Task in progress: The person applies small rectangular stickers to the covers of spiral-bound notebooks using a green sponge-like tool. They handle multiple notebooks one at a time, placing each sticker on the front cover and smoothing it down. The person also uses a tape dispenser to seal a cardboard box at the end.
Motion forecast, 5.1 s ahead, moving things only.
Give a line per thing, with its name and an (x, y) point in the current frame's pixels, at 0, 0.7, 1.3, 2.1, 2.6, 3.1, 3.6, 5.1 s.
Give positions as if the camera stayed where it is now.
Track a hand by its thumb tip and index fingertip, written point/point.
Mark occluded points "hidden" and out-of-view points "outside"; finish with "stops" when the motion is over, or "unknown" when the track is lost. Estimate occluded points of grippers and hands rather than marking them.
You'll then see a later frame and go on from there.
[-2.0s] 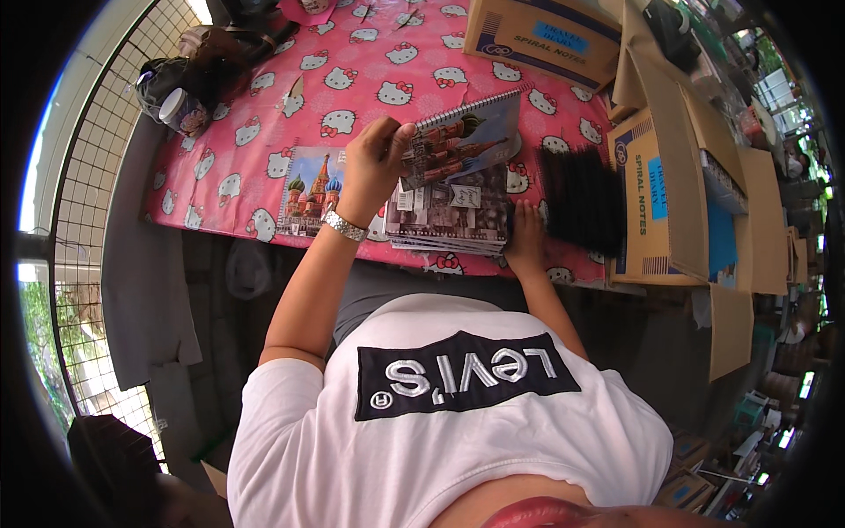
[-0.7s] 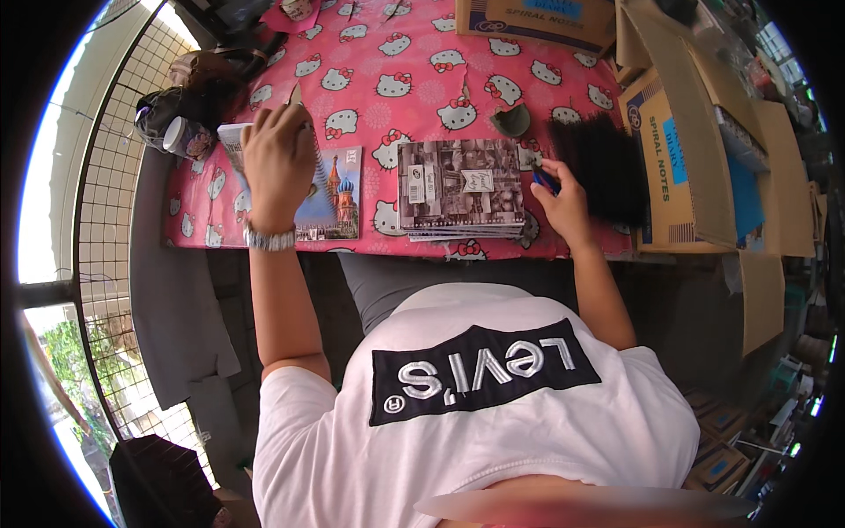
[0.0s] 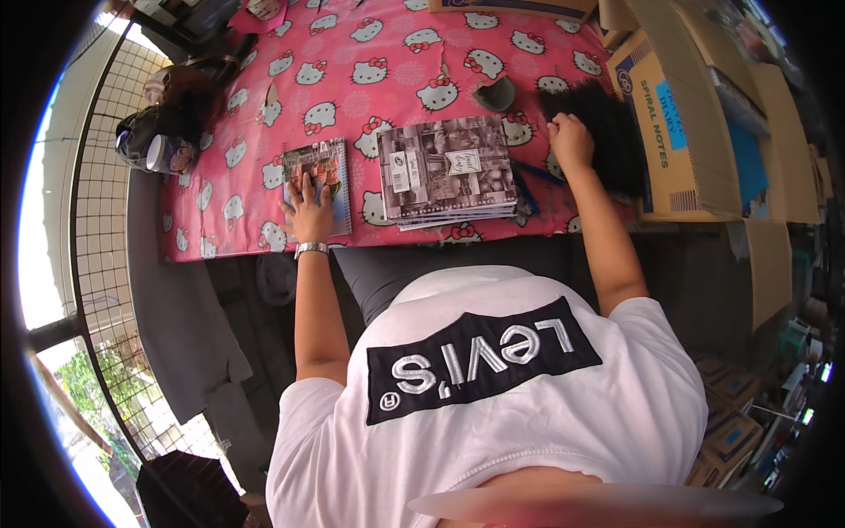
spiral notebook with cathedral cover: (446, 166) (444, 158) (427, 131) (412, 155) (410, 151) (409, 152) (412, 151) (419, 155)
black spiral binding coil: hidden (558, 164) (535, 134) (527, 143) (514, 136) (509, 137) (507, 146) (508, 158)
left hand: (326, 185)/(303, 173) (452, 196)/(459, 174) (452, 113)/(460, 99) (485, 153)/(482, 138) (485, 151)/(478, 139) (481, 155)/(475, 139) (482, 161)/(479, 149) (484, 166)/(495, 150)
right hand: (548, 126)/(558, 119) (553, 170)/(546, 142) (516, 139)/(514, 107) (531, 144)/(516, 132) (527, 149)/(508, 129) (523, 151)/(502, 131) (525, 164)/(499, 140) (512, 168)/(509, 136)

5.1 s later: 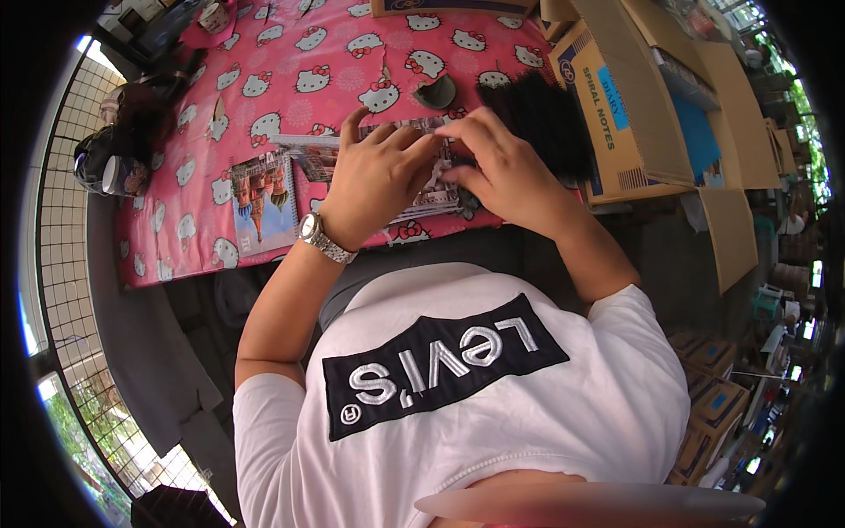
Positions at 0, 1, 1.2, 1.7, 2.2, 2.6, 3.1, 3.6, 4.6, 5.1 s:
spiral notebook with cathedral cover: (359, 156) (386, 162) (386, 159) (387, 160) (393, 154) (399, 151) (406, 145) (411, 153) (401, 126) (403, 117)
green sponge-like pad: (434, 92) (455, 147) (444, 141) (444, 126) (401, 123) (381, 117) (411, 93) (369, 110) hidden hidden
blue-handled pliers: (469, 186) (469, 186) (469, 186) (469, 186) (469, 186) (469, 186) (469, 186) (469, 184) (469, 182) (341, 182)
black spiral binding coil: (446, 149) (500, 178) (514, 182) (490, 170) (473, 159) (457, 142) (445, 123) (438, 138) (401, 92) (401, 92)
left hand: (424, 161)/(433, 143) (427, 177)/(411, 155) (422, 175)/(408, 146) (390, 160)/(376, 134) (379, 153)/(371, 128) (348, 143)/(341, 121) (350, 138)/(342, 122) (355, 141)/(347, 120) (334, 129)/(329, 123) (335, 146)/(329, 130)
right hand: (451, 159)/(445, 127) (479, 160)/(445, 146) (477, 144)/(436, 133) (452, 131)/(412, 123) (430, 122)/(401, 117) (409, 114)/(379, 106) (396, 108)/(372, 103) (390, 106)/(364, 104) (472, 180)/(476, 156) (367, 183)/(359, 138)

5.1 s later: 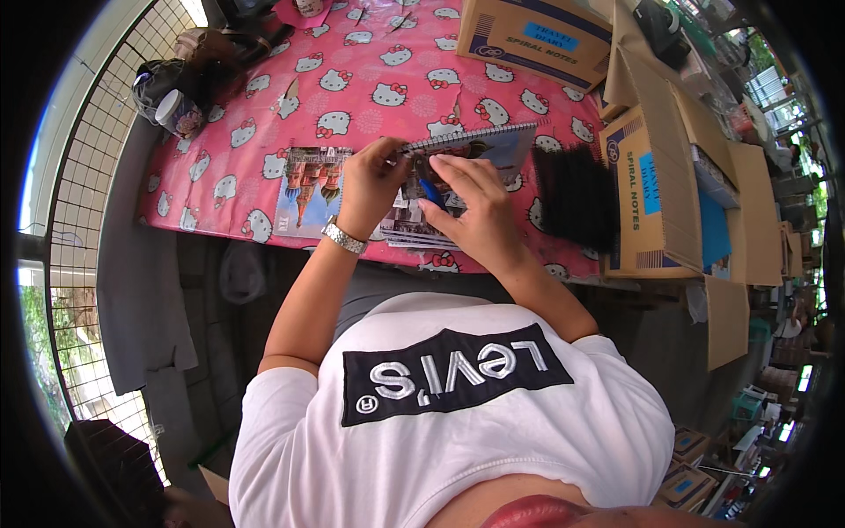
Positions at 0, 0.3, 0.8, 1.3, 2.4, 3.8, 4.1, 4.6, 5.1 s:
spiral notebook with cathedral cover: (469, 156) (466, 155) (312, 189) stops
spiral notebook with cathedral cover: (425, 215) (425, 215) (425, 215) (425, 215) (460, 151) (456, 160) stops
blue-handled pliers: (432, 193) (437, 212) (509, 218) (515, 232) stops
black spiral binding coil: (473, 133) (466, 132) (349, 188) stops
black spiral binding coil: hidden hidden hidden hidden (534, 171) (510, 192) (511, 198) (515, 183) (515, 238)
left hand: (406, 162)/(404, 146) (402, 164)/(407, 145) (270, 219)/(264, 212) (277, 218)/(265, 210) (451, 161)/(467, 145) (481, 190)/(472, 171) (481, 189)/(474, 170) (483, 192)/(503, 177) (468, 199)/(465, 172)
right hand: (431, 204)/(438, 162) (435, 203)/(428, 182) (511, 215)/(515, 203) (539, 181)/(549, 175) (531, 174)/(524, 155) (511, 196)/(504, 180) (504, 212)/(498, 186) (521, 193)/(522, 169) (484, 149)/(496, 142)

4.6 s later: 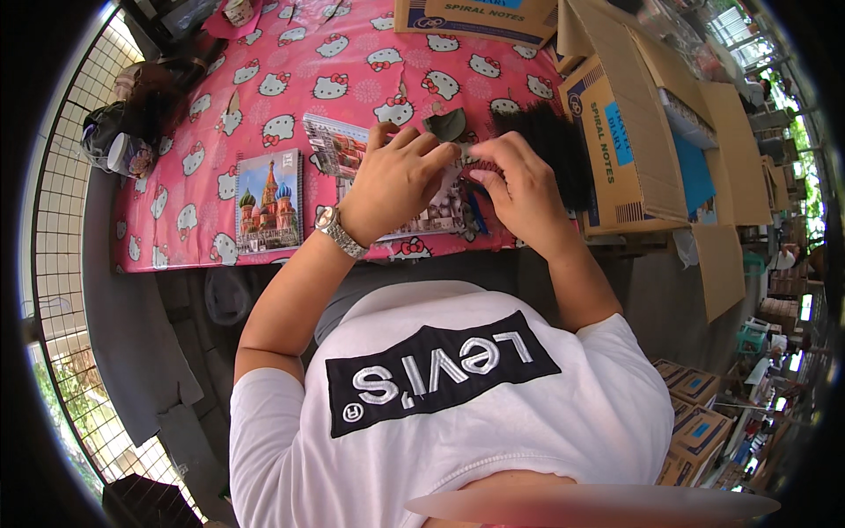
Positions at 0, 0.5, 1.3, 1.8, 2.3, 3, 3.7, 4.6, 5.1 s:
spiral notebook with cathedral cover: (375, 157) (377, 153) (396, 164) (405, 167) (407, 169) (414, 159) (423, 164) (421, 158) (412, 137)
green sponge-like pad: (446, 125) (441, 127) (448, 163) (454, 142) (423, 143) (401, 119) (405, 129) (397, 129) hidden
black spiral binding coil: (467, 157) (485, 209) (497, 210) (490, 191) (474, 189) (451, 163) (447, 174) (438, 163) (413, 109)
left hand: (436, 173)/(454, 152) (422, 182)/(414, 154) (426, 190)/(417, 157) (395, 170)/(387, 141) (390, 167)/(387, 140) (351, 145)/(352, 126) (370, 149)/(368, 130) (369, 152)/(362, 132) (347, 134)/(344, 125)
right hand: (476, 167)/(473, 141) (437, 123)/(449, 114) (470, 171)/(440, 158) (494, 161)/(445, 138) (445, 153)/(416, 131) (433, 128)/(393, 113) (420, 131)/(387, 122) (408, 126)/(378, 121) (479, 106)/(481, 102)

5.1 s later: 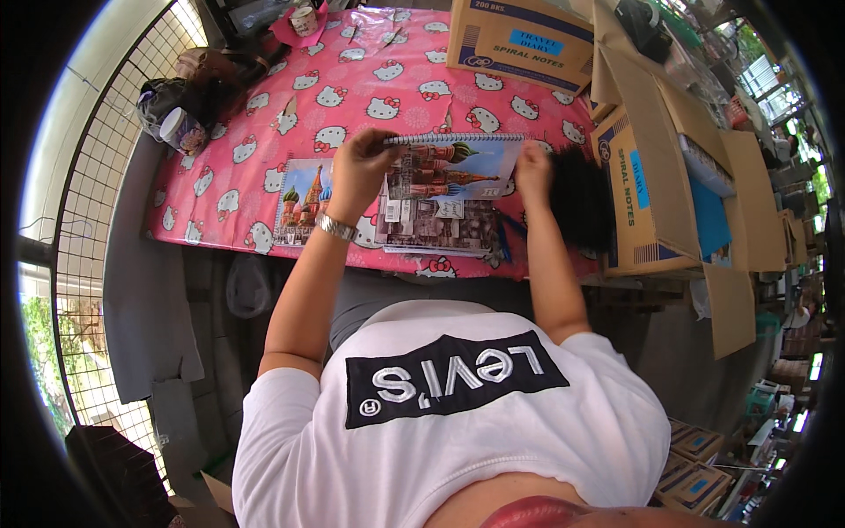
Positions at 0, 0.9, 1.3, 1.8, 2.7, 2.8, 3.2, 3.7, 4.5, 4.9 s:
spiral notebook with cathedral cover: (454, 166) (457, 159) (466, 164) (461, 161) (463, 154) (436, 149) (315, 194) stops
spiral notebook with cathedral cover: (438, 218) (438, 218) (438, 218) (438, 218) (438, 218) (438, 218) (438, 218) (438, 218) (441, 201) (432, 170)
blue-handled pliers: (508, 232) (508, 232) (508, 232) (507, 234) (433, 200) (472, 192) (504, 216) (512, 228) stops
black spiral binding coil: (459, 137) (456, 143) (464, 143) (461, 134) (463, 135) (438, 136) (342, 197) (342, 203) (356, 187) (356, 187)
black spiral binding coil: hidden hidden hidden hidden hidden hidden hidden hidden (538, 198) (520, 179)
left hand: (399, 148)/(397, 139) (406, 173)/(398, 147) (409, 170)/(397, 142) (412, 166)/(405, 154) (402, 173)/(403, 157) (372, 161)/(375, 142) (330, 152)/(335, 140) (311, 204)/(300, 182) (444, 243)/(459, 226) (463, 177)/(470, 160)
right hand: (519, 144)/(521, 140) (422, 165)/(422, 148) (432, 159)/(421, 145) (511, 229)/(518, 211) (435, 216)/(428, 196) (470, 214)/(477, 184) (506, 222)/(513, 206) (534, 183)/(541, 180) (532, 195)/(526, 180) (515, 183)/(511, 166)

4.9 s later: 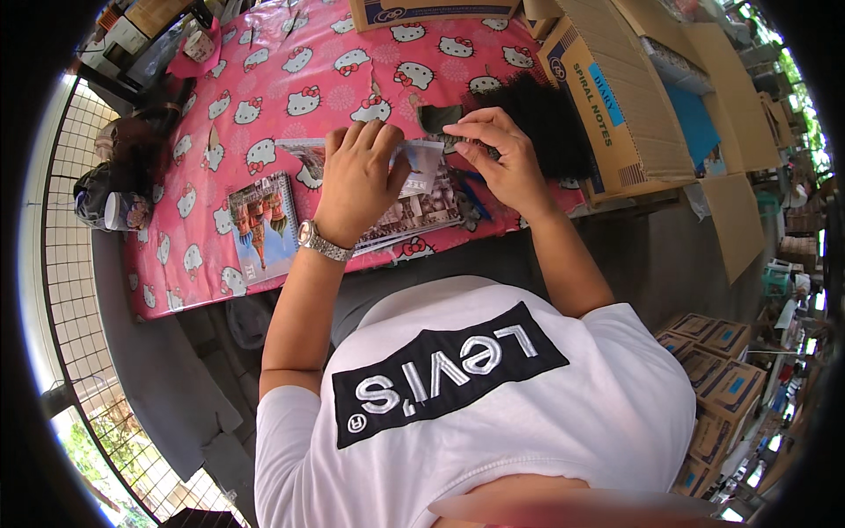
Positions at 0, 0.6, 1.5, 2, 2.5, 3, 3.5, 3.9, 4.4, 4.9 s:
spiral notebook with cathedral cover: (364, 161) (358, 170) (353, 171) (355, 168) (368, 176) (375, 179) (384, 179) (381, 181) (390, 189) (391, 186)
green sponge-like pad: (440, 119) (440, 119) (440, 119) (432, 119) (456, 162) (439, 167) (446, 138) (417, 139) (432, 144) (394, 133)
black spiral binding coil: (465, 140) (452, 163) (444, 152) (475, 202) (501, 219) (500, 216) (492, 189) (481, 184) (477, 191) (463, 179)
left hand: (400, 158)/(402, 137) (424, 170)/(411, 155) (427, 171)/(434, 149) (415, 182)/(427, 161) (426, 192)/(412, 164) (437, 199)/(420, 144) (401, 174)/(386, 122) (392, 174)/(373, 146) (399, 178)/(382, 150) (383, 168)/(373, 140)
right hand: (460, 145)/(449, 129) (466, 166)/(442, 150) (460, 165)/(453, 137) (439, 107)/(440, 106) (455, 162)/(428, 149) (481, 173)/(442, 162) (446, 151)/(423, 139) (433, 155)/(412, 139) (438, 156)/(400, 145) (417, 142)/(392, 126)

